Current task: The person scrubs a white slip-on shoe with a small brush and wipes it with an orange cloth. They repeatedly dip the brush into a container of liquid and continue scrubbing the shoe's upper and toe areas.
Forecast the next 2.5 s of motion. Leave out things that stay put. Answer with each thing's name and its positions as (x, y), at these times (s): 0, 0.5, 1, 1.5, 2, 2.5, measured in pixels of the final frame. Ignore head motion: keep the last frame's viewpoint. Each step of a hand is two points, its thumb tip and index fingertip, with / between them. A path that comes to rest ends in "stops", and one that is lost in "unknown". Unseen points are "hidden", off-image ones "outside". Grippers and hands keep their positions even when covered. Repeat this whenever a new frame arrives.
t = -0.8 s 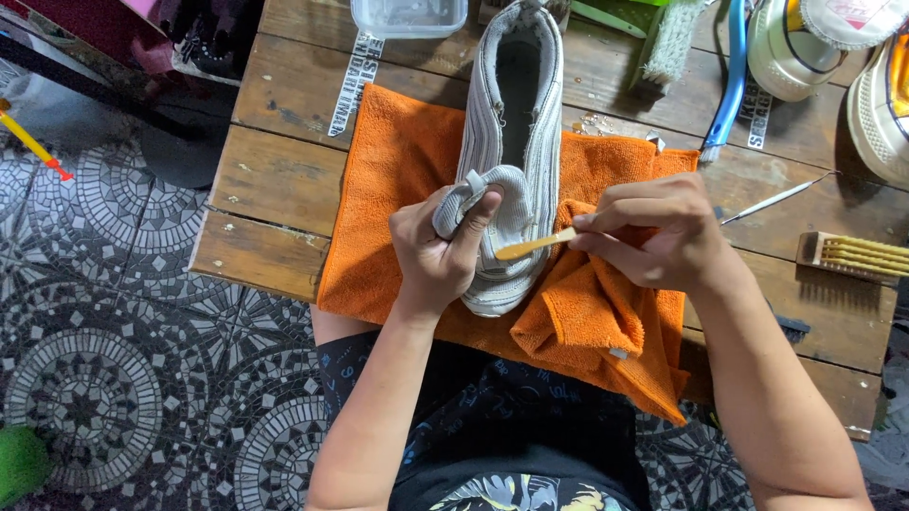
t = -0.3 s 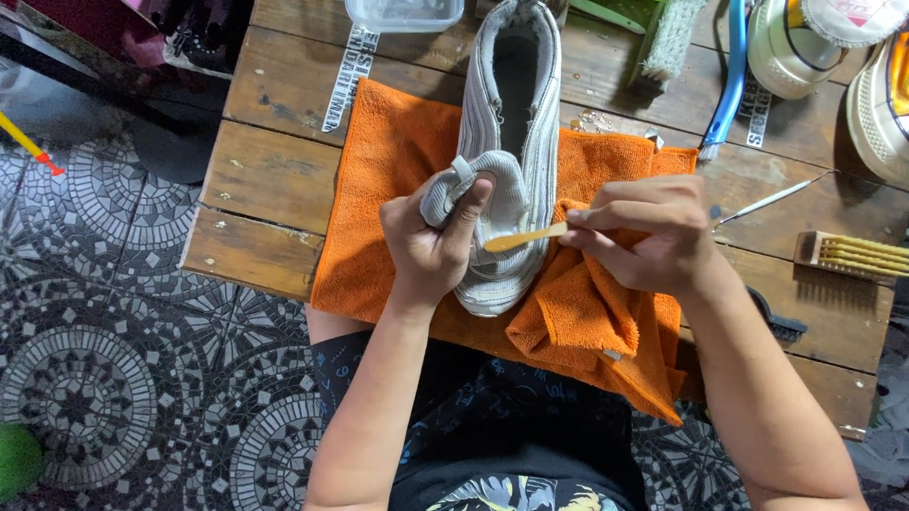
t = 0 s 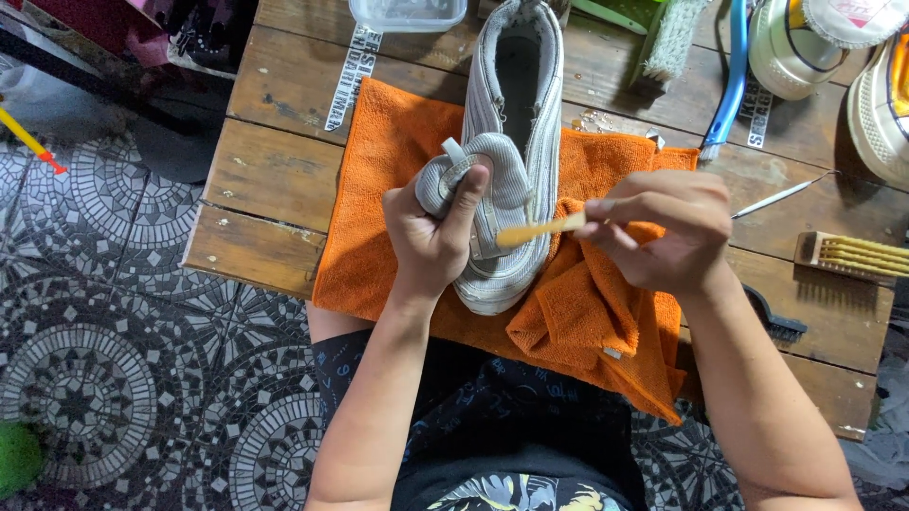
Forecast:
small wooden toothbrush: (551, 227) (556, 226) (564, 252) (547, 233) (537, 248) (560, 212)
left hand: (482, 178)/(481, 200) (501, 186)/(490, 212) (503, 195)/(485, 227) (488, 195)/(466, 246) (488, 198)/(472, 246) (491, 202)/(484, 247)
right hand: (574, 218)/(579, 220) (582, 215)/(585, 221) (582, 234)/(603, 236) (582, 218)/(592, 222) (567, 236)/(580, 237) (586, 209)/(589, 212)

